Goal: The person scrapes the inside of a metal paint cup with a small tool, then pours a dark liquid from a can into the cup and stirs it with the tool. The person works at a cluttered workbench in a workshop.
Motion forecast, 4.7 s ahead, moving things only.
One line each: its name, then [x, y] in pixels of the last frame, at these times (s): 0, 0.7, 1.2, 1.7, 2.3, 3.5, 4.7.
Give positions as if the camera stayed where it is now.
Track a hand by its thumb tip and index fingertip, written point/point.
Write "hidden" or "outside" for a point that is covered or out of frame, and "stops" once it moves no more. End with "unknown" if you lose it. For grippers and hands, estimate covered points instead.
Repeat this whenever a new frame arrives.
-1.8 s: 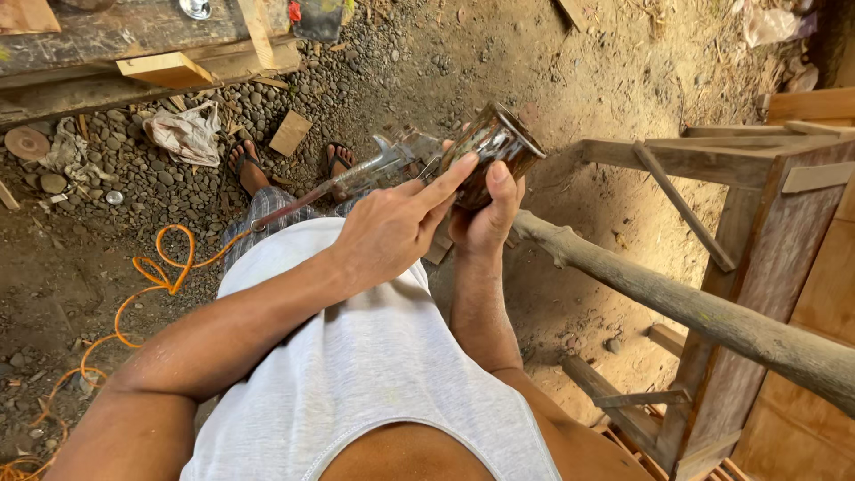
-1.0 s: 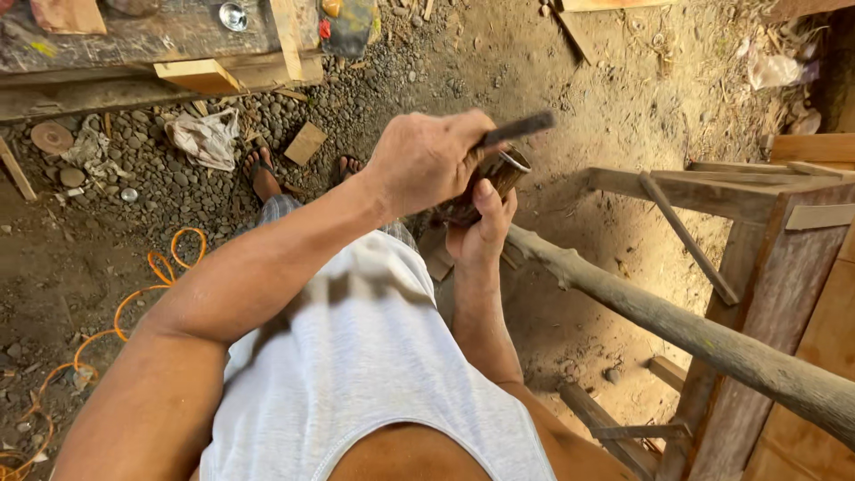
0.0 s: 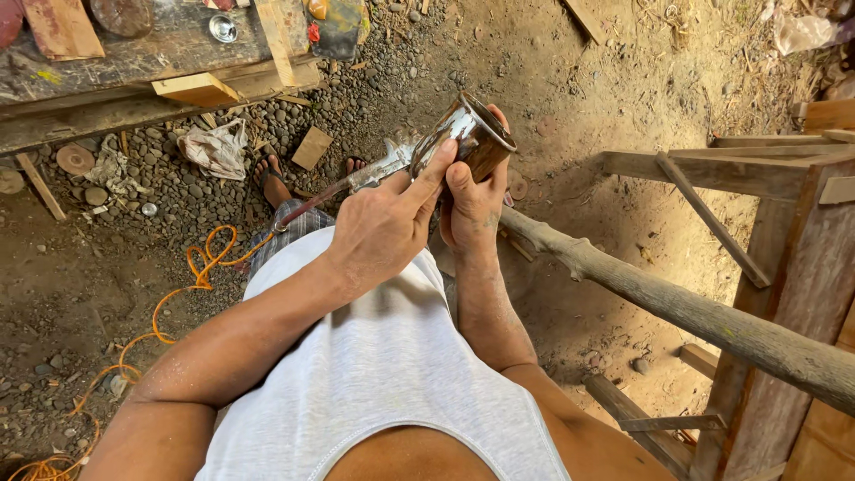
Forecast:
spray gun with metal paint cup: [461, 144] [464, 145] [496, 158] [496, 137] [485, 152] [281, 244] [235, 259]
thin dark metal scraper: [427, 155] hidden hidden hidden hidden [166, 237] hidden
left hand: [438, 194]/[451, 143] [440, 173]/[454, 118] [455, 194]/[480, 140] [448, 199]/[474, 143] [454, 192]/[477, 132] [193, 243]/[203, 248] [243, 307]/[193, 282]
right hand: [462, 173]/[490, 107] [462, 161]/[490, 105] [480, 207]/[490, 132] [510, 164]/[512, 79] [496, 172]/[491, 98] [300, 273]/[261, 194] [252, 311]/[226, 221]

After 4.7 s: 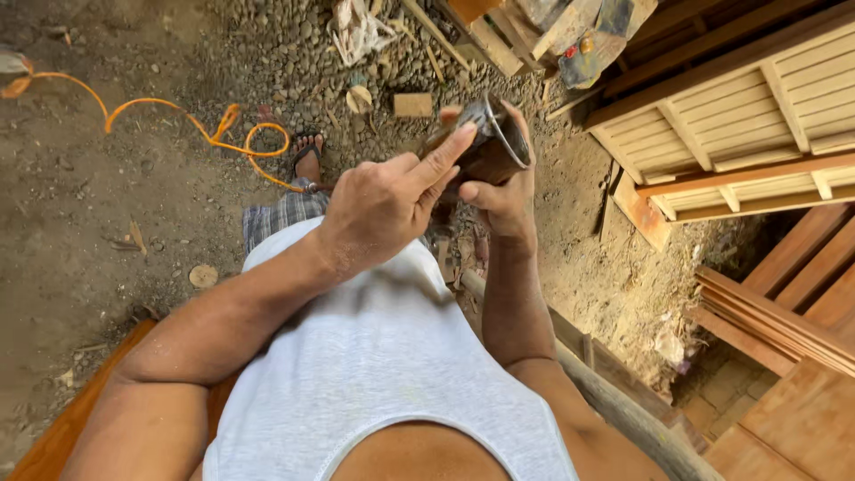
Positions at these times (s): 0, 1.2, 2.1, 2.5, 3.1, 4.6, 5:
spray gun with metal paint cup: [478, 147] [497, 146] [502, 140] [501, 152] [508, 138] [511, 139] [511, 130]
left hand: [447, 184]/[464, 133] [470, 174]/[499, 124] [465, 187]/[504, 135] [462, 186]/[494, 135] [471, 175]/[509, 129] [461, 178]/[510, 129] [455, 187]/[505, 132]
right hand: [467, 197]/[482, 113] [505, 172]/[497, 120] [514, 170]/[498, 124] [499, 184]/[503, 131] [499, 171]/[493, 138] [496, 187]/[493, 142] [502, 167]/[499, 121]

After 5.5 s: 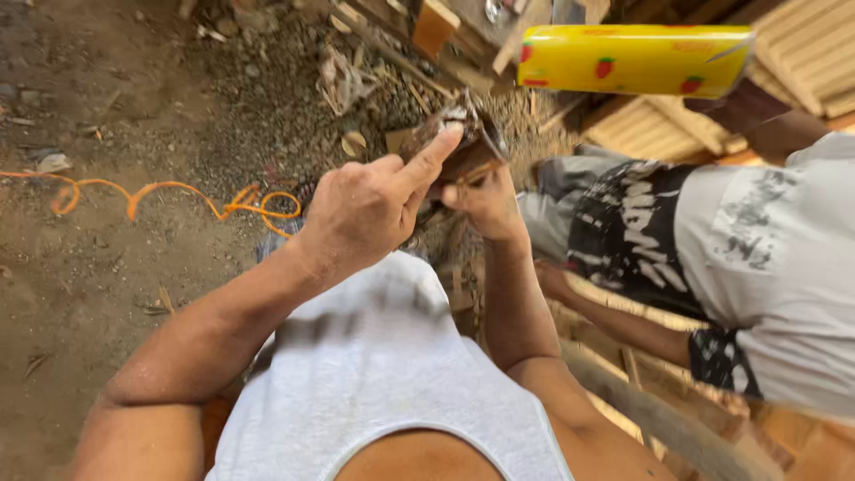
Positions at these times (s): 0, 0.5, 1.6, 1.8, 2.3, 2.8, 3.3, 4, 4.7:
spray gun with metal paint cup: [457, 147] [395, 127] [156, 118] [141, 128] [165, 123] [195, 131] [213, 104] [187, 88] [185, 98]
thin dark metal scraper: hidden hidden [22, 147] [40, 115] [8, 107] [88, 73] [49, 50] hidden hidden
left hand: [426, 183]/[453, 130] [352, 192]/[359, 144] [51, 168]/outside [92, 156]/[19, 92] [11, 138]/[33, 90] [128, 105]/[125, 83] [84, 78]/[39, 33] [164, 184]/[118, 129] [150, 165]/[112, 105]
right hand: [441, 186]/[439, 137] [389, 171]/[387, 127] [147, 161]/[160, 104] [133, 178]/[133, 113] [174, 165]/[153, 98] [203, 161]/[173, 91] [211, 139]/[210, 93] [178, 139]/[202, 88] [176, 133]/[184, 77]

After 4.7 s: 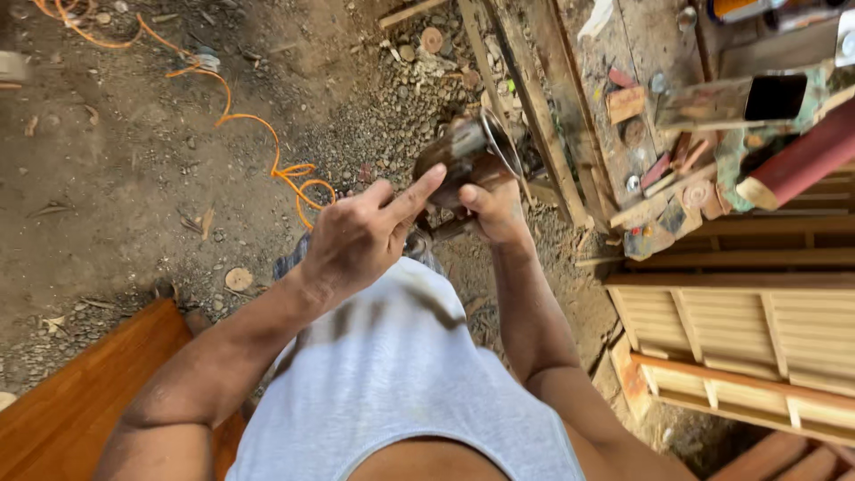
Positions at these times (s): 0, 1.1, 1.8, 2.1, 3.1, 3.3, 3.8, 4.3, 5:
spray gun with metal paint cup: [468, 160] [457, 137] [426, 130] [419, 125] [421, 134] [427, 139] [436, 143] [444, 130] [447, 142]
thin dark metal scraper: hidden hidden hidden hidden [437, 143] [426, 131] [444, 118] [416, 108] [421, 111]
left hand: [423, 201]/[448, 156] [425, 172]/[454, 128] [372, 169]/[405, 131] [373, 158]/[412, 118] [422, 152]/[414, 131] [415, 110]/[415, 114] [430, 121]/[426, 115] [449, 171]/[438, 93] [449, 134]/[436, 121]
right hand: [468, 190]/[456, 137] [459, 170]/[443, 122] [432, 175]/[415, 100] [417, 161]/[391, 128] [405, 181]/[400, 157] [411, 185]/[396, 158] [416, 173]/[407, 151] [433, 172]/[430, 145] [426, 181]/[425, 123]

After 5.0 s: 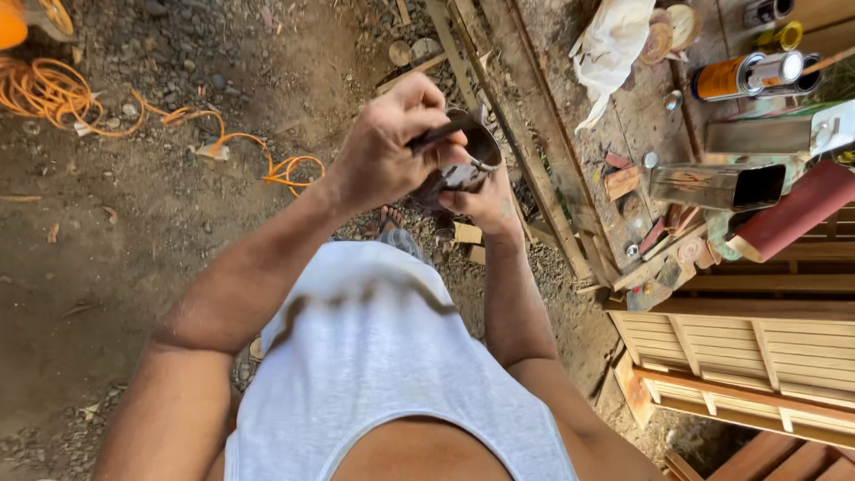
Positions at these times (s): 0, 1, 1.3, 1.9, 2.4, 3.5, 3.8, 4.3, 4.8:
spray gun with metal paint cup: [460, 160] [513, 161] [515, 166] [514, 161] [561, 121] [550, 126] stops
thin dark metal scraper: [436, 134] [466, 188] [470, 158] [478, 107] [508, 52] [581, 113] [574, 111] [575, 110] [568, 116]
left hand: [463, 156]/[450, 142] [464, 186]/[486, 147] [474, 187]/[496, 145] [505, 134]/[490, 103] outside/[533, 7] [571, 134]/[572, 116] [562, 147]/[565, 118] [568, 135]/[565, 113] [566, 134]/[559, 118]
right hand: [439, 198]/[439, 141] [525, 182]/[503, 123] [525, 181]/[522, 121] [510, 168]/[509, 147] [582, 129]/[556, 111] [569, 129]/[551, 112] [565, 127]/[543, 113] stops

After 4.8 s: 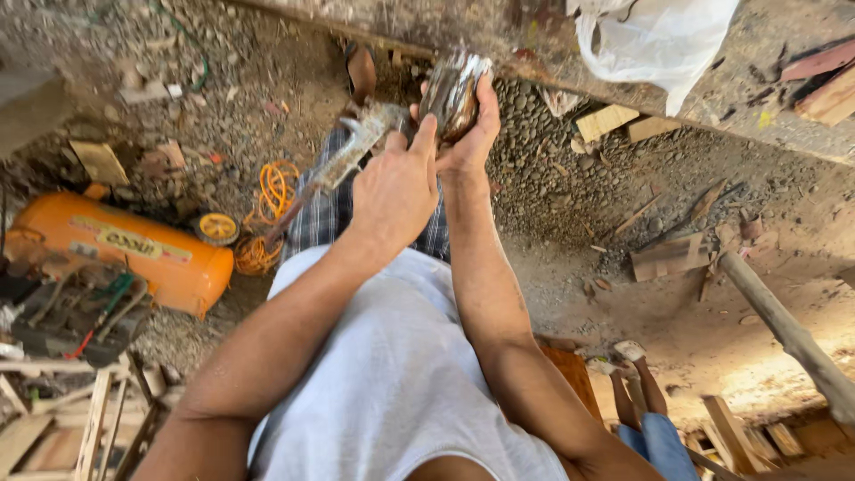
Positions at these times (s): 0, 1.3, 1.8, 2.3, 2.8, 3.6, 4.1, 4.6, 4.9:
spray gun with metal paint cup: [452, 96] [459, 87] [458, 81] [465, 100] [459, 121] [463, 141] [461, 129] [471, 118] [480, 122]
thin dark metal scraper: [436, 104] [446, 97] [449, 89] [441, 97] [428, 102] [432, 113] [416, 93] [405, 87] [393, 80]
left hand: [432, 146]/[429, 110] [429, 168]/[431, 127] [434, 169]/[433, 128] [426, 151]/[426, 118] [408, 149]/[417, 103] [409, 118]/[430, 78] [403, 119]/[424, 83] [398, 115]/[404, 80] [395, 142]/[384, 100]
right hand: [488, 80]/[457, 71] [498, 70]/[467, 63] [493, 69]/[466, 64] [503, 86]/[475, 78] [497, 97]/[464, 92] [507, 98]/[479, 85] [502, 92]/[471, 83] [519, 90]/[471, 82] [533, 94]/[483, 78]

